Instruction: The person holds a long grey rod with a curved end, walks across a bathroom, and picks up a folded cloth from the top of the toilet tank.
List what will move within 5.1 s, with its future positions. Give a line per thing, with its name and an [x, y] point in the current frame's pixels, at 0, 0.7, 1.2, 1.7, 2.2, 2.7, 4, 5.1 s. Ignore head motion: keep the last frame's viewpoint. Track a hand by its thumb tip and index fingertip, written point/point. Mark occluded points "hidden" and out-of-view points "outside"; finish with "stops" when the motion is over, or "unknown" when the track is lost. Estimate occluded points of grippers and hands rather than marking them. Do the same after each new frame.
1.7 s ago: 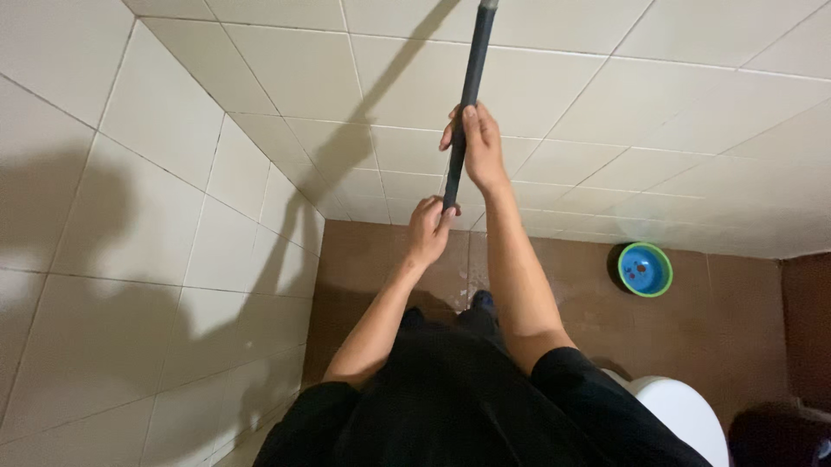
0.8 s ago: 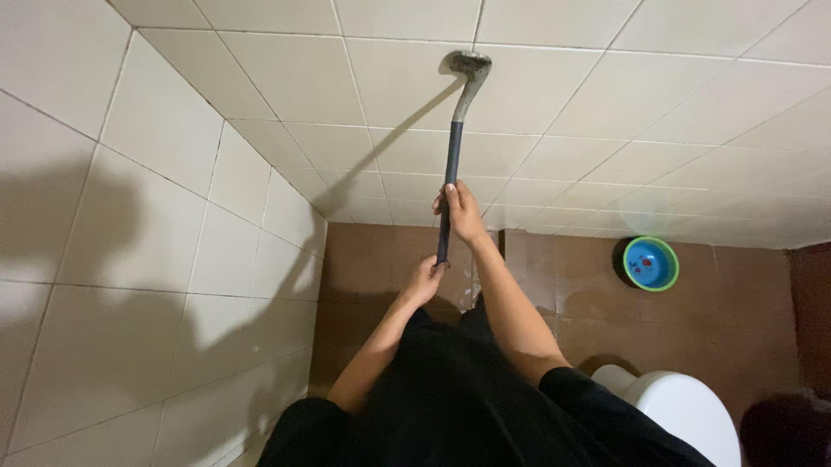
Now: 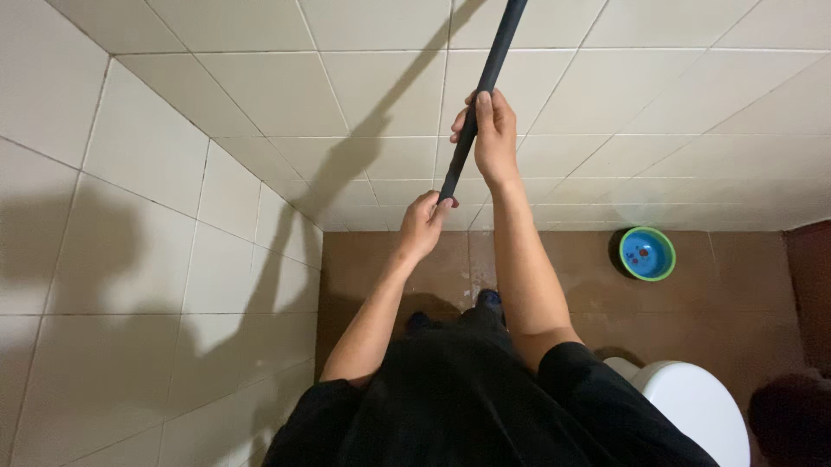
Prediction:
long grey brush with a curved head: [500, 45] [460, 130] [464, 157] [485, 127] [539, 46] [512, 133] [520, 161] [549, 98]
left hand: [449, 202]/[450, 207] [448, 250]/[451, 256] [455, 262]/[455, 269] [487, 239]/[488, 243] [526, 189]/[525, 192] [519, 234]/[521, 238] [531, 253]/[530, 260] [533, 216]/[532, 221]
right hand: [485, 93]/[469, 104] [454, 163]/[446, 175] [462, 187]/[454, 195] [494, 157]/[484, 167] [547, 91]/[534, 103] [525, 160]/[518, 171] [531, 185]/[531, 191] [566, 123]/[558, 132]

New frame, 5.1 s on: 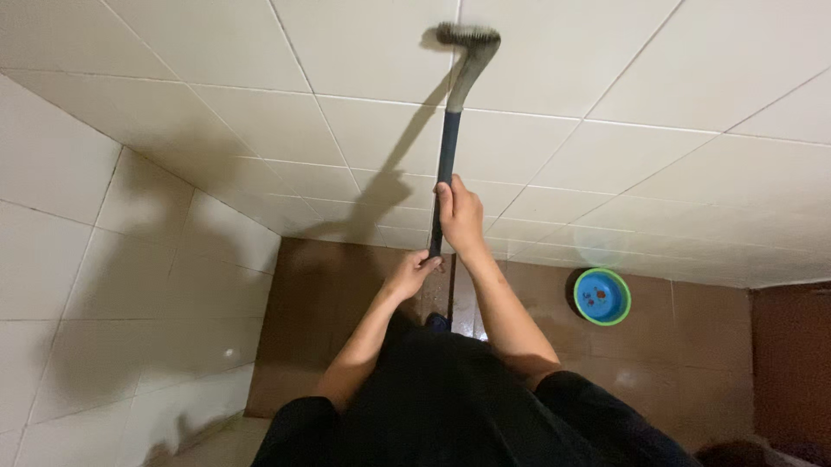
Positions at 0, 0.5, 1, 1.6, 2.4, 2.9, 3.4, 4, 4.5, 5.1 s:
long grey brush with a curved head: [448, 148] [418, 206] [412, 215] [391, 110] [369, 171] [369, 197] [368, 195] [362, 162] [334, 109] [356, 205]
left hand: [437, 261]/[438, 265] [419, 295]/[421, 300] [421, 304]/[418, 316] [401, 242]/[407, 242] [375, 284]/[378, 283] [372, 304]/[368, 306] [370, 301]/[368, 303] [363, 275]/[362, 279] [331, 237]/[336, 237] [360, 307]/[354, 310]
right hand: [441, 181]/[440, 187] [415, 232]/[418, 240] [410, 243]/[409, 249] [385, 153]/[379, 161] [355, 203]/[352, 214] [360, 224]/[355, 235] [358, 220]/[351, 229] [345, 191]/[339, 201] [308, 142]/[304, 154] [344, 226]/[344, 241]

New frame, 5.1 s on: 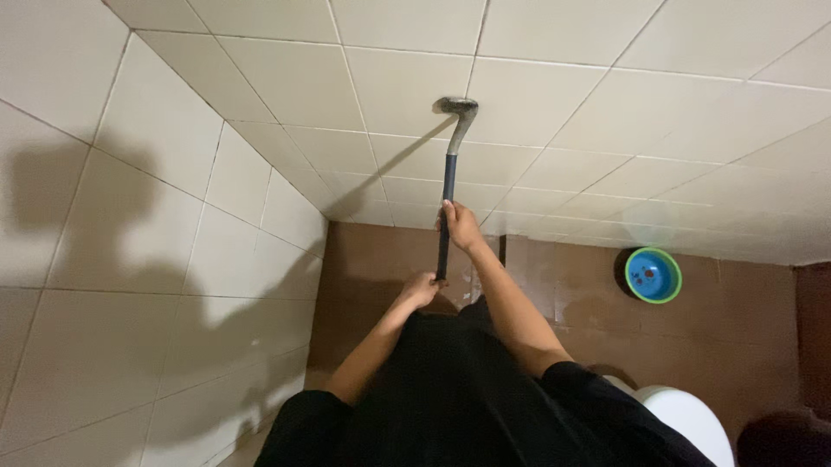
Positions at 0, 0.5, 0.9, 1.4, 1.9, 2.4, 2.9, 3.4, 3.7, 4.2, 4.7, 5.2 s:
long grey brush with a curved head: [449, 180] [492, 205] [523, 230] [572, 246] [641, 273] [657, 294] [670, 305] [679, 299] [694, 288] [676, 298] [672, 317] [659, 332]
left hand: [448, 283]/[440, 286] [445, 300]/[451, 297] [465, 330]/[470, 329] [496, 335]/[501, 332] [551, 342]/[551, 342] [565, 346]/[563, 335] [570, 342]/[572, 341] [570, 307]/[570, 308] [583, 292]/[582, 293] [565, 280]/[563, 278] [558, 281]/[560, 287] [551, 286]/[553, 292]
right hand: [445, 200]/[441, 216] [466, 238]/[467, 238] [492, 260]/[495, 264] [539, 273]/[543, 270] [604, 292]/[606, 290] [627, 309]/[620, 310] [634, 312]/[627, 308] [647, 293]/[639, 293] [658, 282]/[650, 280] [643, 280]/[640, 280] [637, 297]/[636, 295] [624, 309]/[623, 307]

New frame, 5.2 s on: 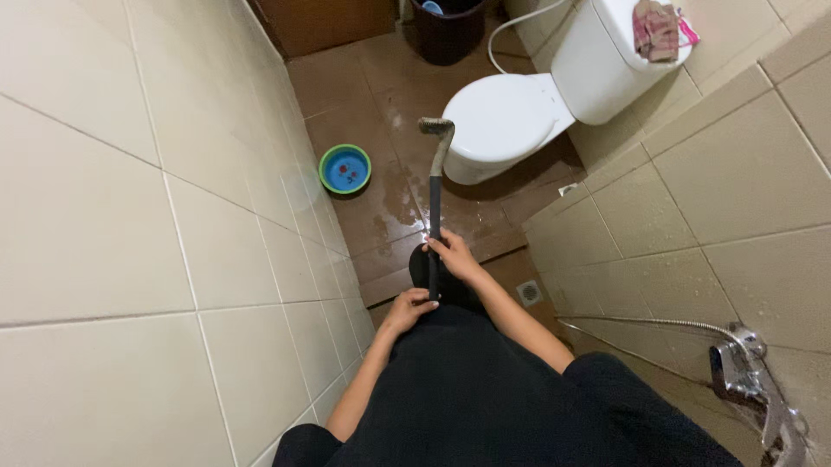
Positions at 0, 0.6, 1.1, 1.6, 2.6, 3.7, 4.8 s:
long grey brush with a curved head: [435, 205] [441, 195] [432, 187] [405, 157] [432, 58] outside outside
left hand: [437, 307]/[438, 299] [427, 293]/[429, 287] [422, 284]/[424, 277] [411, 247]/[405, 245] [440, 136]/[430, 138] [390, 60]/[390, 63] outside
right hand: [430, 241]/[426, 240] [432, 229]/[428, 230] [424, 224]/[423, 225] [403, 186]/[404, 191] [429, 82]/[430, 93] [423, 16]/[419, 26] outside

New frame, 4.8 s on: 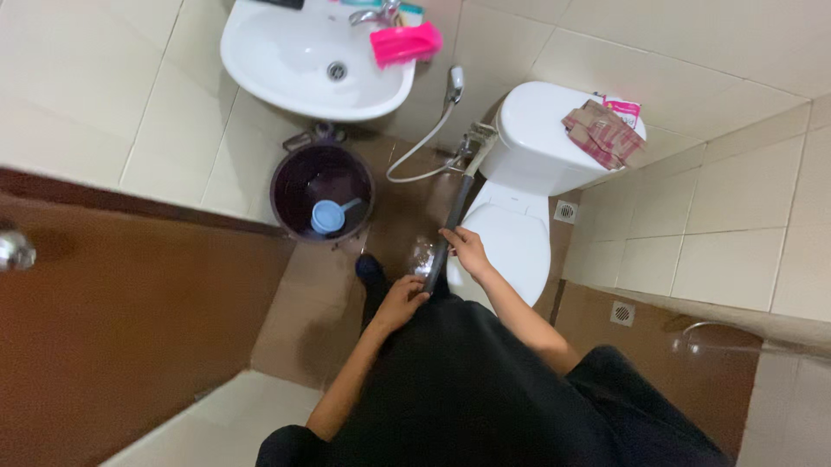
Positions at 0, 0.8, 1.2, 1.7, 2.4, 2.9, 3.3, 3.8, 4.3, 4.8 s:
long grey brush with a curved head: [458, 204] [467, 166] [482, 171] [520, 151] [543, 141] [548, 142] [545, 136] [534, 140] [544, 125] [544, 125]
left hand: [427, 296]/[425, 293] [384, 216]/[385, 215] [396, 206]/[397, 205] [442, 179]/[443, 179] [475, 160]/[471, 158] [483, 146]/[479, 149] [481, 137]/[473, 138] [476, 135]/[466, 130] [498, 141]/[494, 103] [546, 143]/[570, 117]
right hand: [445, 232]/[440, 237] [435, 178]/[433, 175] [447, 178]/[448, 182] [490, 150]/[488, 158] [524, 136]/[522, 138] [534, 129]/[533, 135] [529, 122]/[533, 133] [529, 121]/[535, 126] [574, 143]/[587, 131] [592, 160]/[623, 139]

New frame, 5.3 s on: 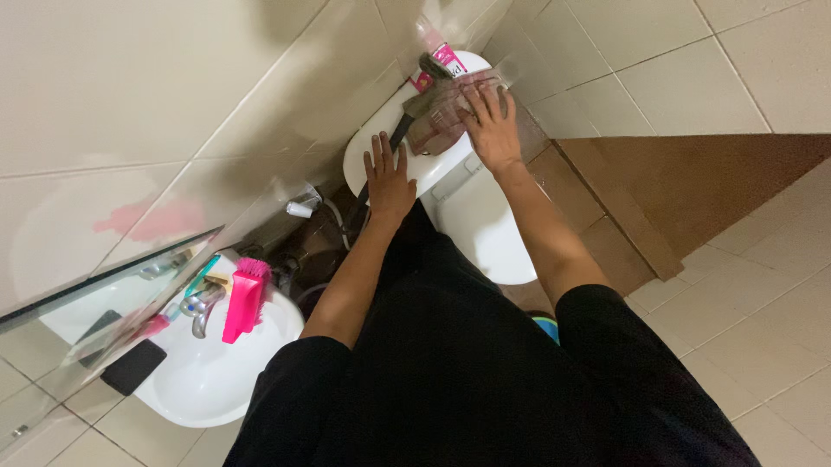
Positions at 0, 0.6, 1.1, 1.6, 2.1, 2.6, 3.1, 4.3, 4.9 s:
folded pink and beige plaid cloth: [452, 112] [452, 131] [406, 187] [370, 210] [367, 217] [352, 260] [348, 304] [454, 371] [511, 380]
left hand: [415, 180]/[400, 140] [406, 187]/[390, 150] [375, 200]/[400, 196] [365, 213]/[373, 202] [340, 238]/[337, 218] [325, 283]/[325, 262] [321, 319]/[328, 305] [417, 370]/[429, 360] [488, 385]/[485, 370]
right hand: [471, 128]/[460, 110] [477, 130]/[466, 116] [435, 182]/[418, 174] [408, 226]/[391, 213] [408, 216]/[410, 192] [380, 264]/[378, 243] [372, 312]/[372, 288] [475, 396]/[478, 372] [534, 407]/[544, 381]

